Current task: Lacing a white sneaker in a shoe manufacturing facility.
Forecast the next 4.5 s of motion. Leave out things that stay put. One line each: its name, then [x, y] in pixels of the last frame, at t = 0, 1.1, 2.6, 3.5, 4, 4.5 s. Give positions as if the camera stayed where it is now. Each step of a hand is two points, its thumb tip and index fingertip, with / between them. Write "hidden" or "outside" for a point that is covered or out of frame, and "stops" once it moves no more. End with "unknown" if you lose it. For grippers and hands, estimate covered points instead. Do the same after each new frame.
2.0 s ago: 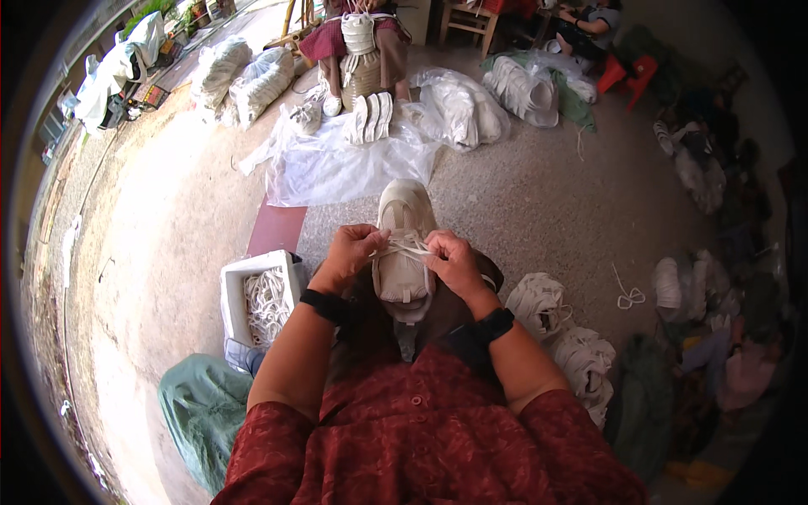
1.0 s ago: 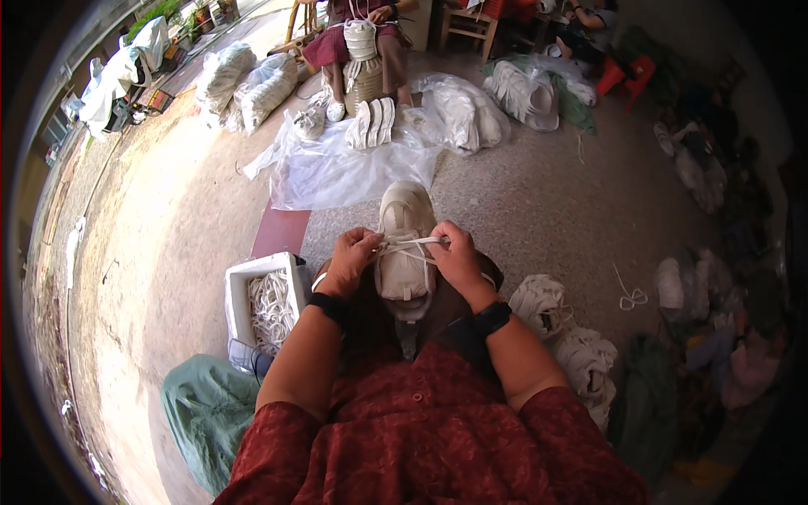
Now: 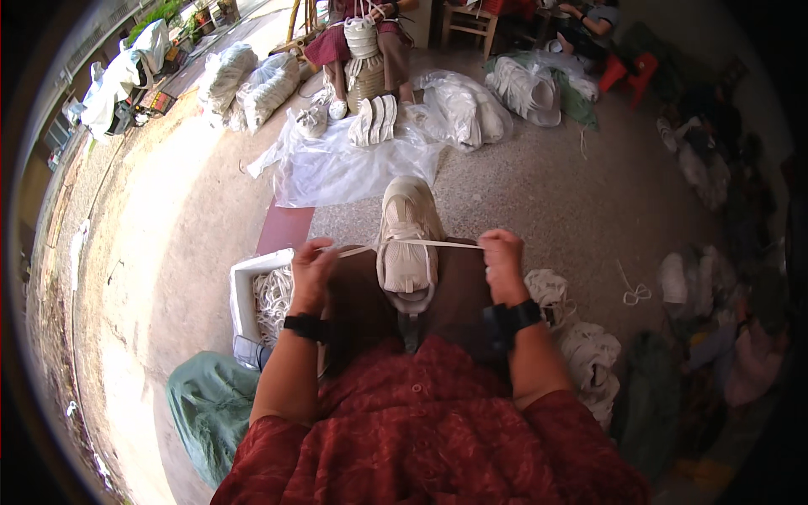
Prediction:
left hand: [334, 252]/[331, 247] [342, 296]/[338, 295] [340, 291]/[337, 291] [278, 283]/[276, 284] [172, 344]/[172, 343] [251, 315]/[250, 325]
right hand: [478, 241]/[481, 240] [419, 237]/[418, 238] [430, 219]/[429, 217] [482, 255]/[488, 254] [651, 291]/[653, 294] [581, 292]/[582, 296]

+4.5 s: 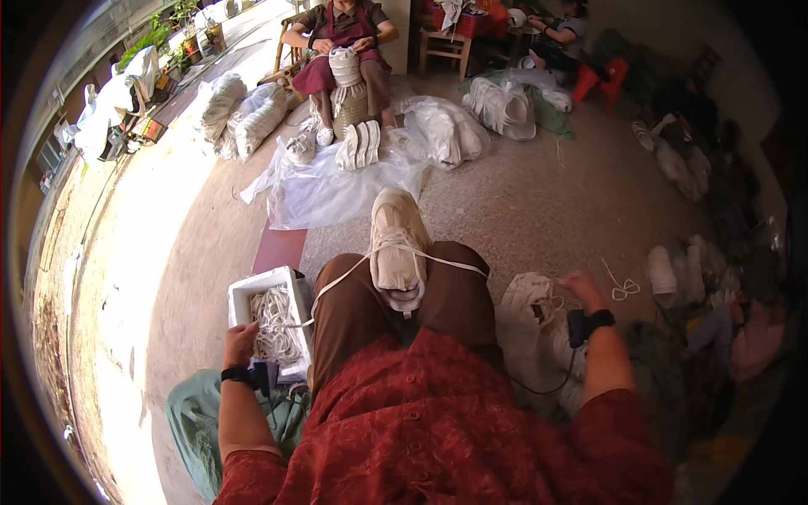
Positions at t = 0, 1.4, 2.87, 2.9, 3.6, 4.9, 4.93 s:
left hand: [258, 320]/[256, 329] [380, 251]/[376, 256] [389, 251]/[386, 250] [390, 253]/[388, 251] [387, 252]/[387, 249] [381, 252]/[378, 242] [384, 252]/[381, 243]
right hand: [576, 289]/[577, 293] [422, 248]/[423, 246] [398, 245]/[396, 240] [398, 246]/[397, 241] [421, 294]/[425, 297] [428, 236]/[426, 236] [427, 235]/[425, 237]

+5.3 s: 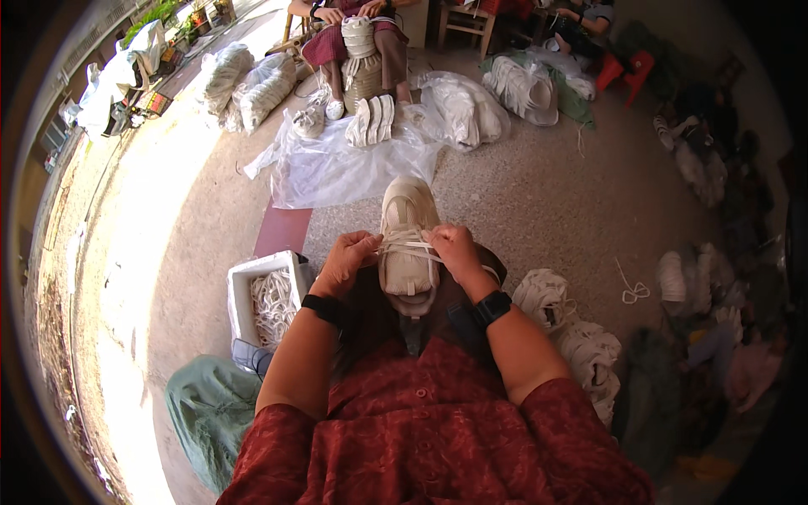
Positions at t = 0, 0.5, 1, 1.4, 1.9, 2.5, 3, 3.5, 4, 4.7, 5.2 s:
left hand: [381, 243]/[382, 251] [382, 239]/[374, 244] [329, 271]/[325, 267] [305, 277]/[302, 272] [227, 301]/[227, 297] [202, 356]/[201, 359] [309, 288]/[311, 295] [378, 253]/[375, 258] [378, 256]/[373, 262] [376, 249]/[375, 252] [383, 246]/[379, 242]
right hand: [423, 236]/[428, 245] [455, 235]/[458, 236] [498, 259]/[509, 263] [511, 269]/[523, 275] [564, 287]/[563, 280] [623, 317]/[623, 317] [501, 295]/[512, 297] [429, 240]/[437, 242] [425, 246]/[432, 246] [431, 251]/[430, 249] [419, 273]/[423, 272]

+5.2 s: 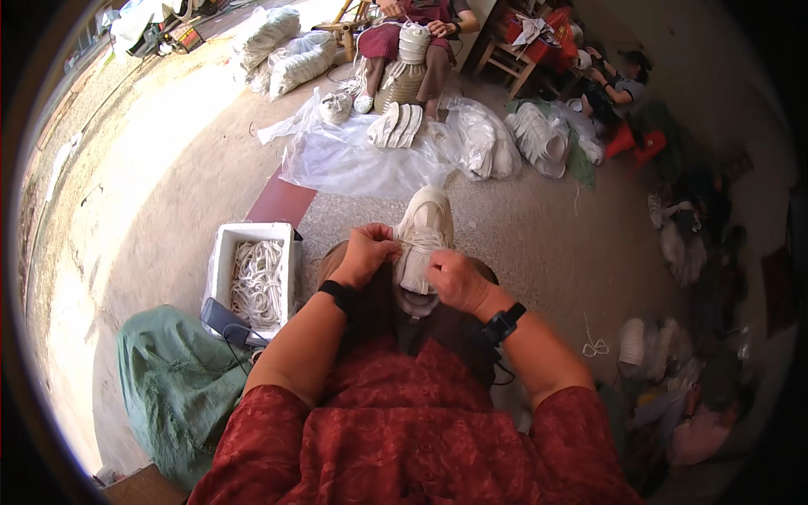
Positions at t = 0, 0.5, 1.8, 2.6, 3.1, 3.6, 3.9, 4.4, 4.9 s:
white shoelace: [415, 244] [411, 244] [420, 244] [429, 245] [430, 246] [433, 246] [436, 249] [419, 244] [416, 242]
left hand: [398, 244]/[396, 240] [407, 248]/[397, 251] [403, 262]/[403, 259] [404, 263]/[410, 260] [403, 260]/[407, 257] [415, 263]/[418, 258] [436, 251]/[435, 249] [423, 307]/[426, 302] [427, 306]/[427, 302]
right hand: [431, 277]/[434, 278] [417, 250]/[414, 247] [426, 268]/[427, 266] [446, 260]/[447, 261] [448, 259]/[447, 259] [449, 256]/[445, 254] [440, 252]/[438, 252] [429, 266]/[430, 262] [418, 265]/[421, 265]

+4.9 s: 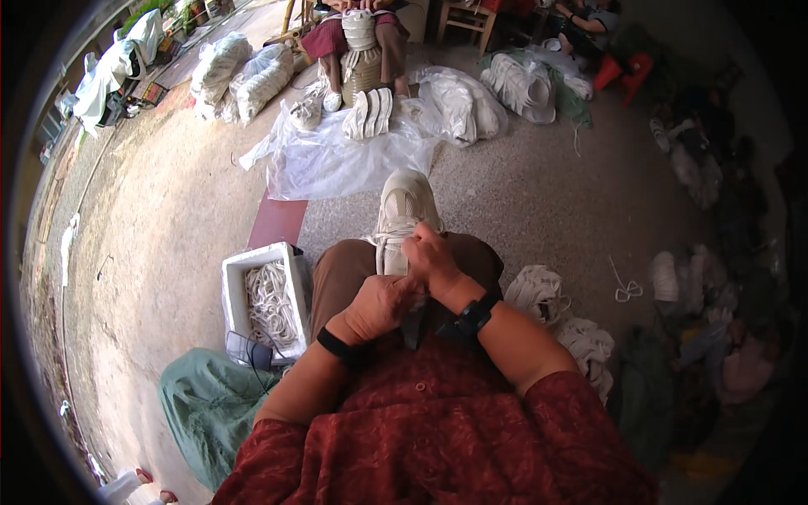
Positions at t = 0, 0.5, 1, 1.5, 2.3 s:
left hand: [419, 298]/[418, 294] [392, 252]/[390, 250] [371, 235]/[372, 239] [337, 232]/[338, 240] [365, 237]/[368, 227]
right hand: [408, 255]/[410, 254] [413, 247]/[412, 245] [415, 259]/[414, 246] [470, 232]/[469, 245] [430, 233]/[428, 226]

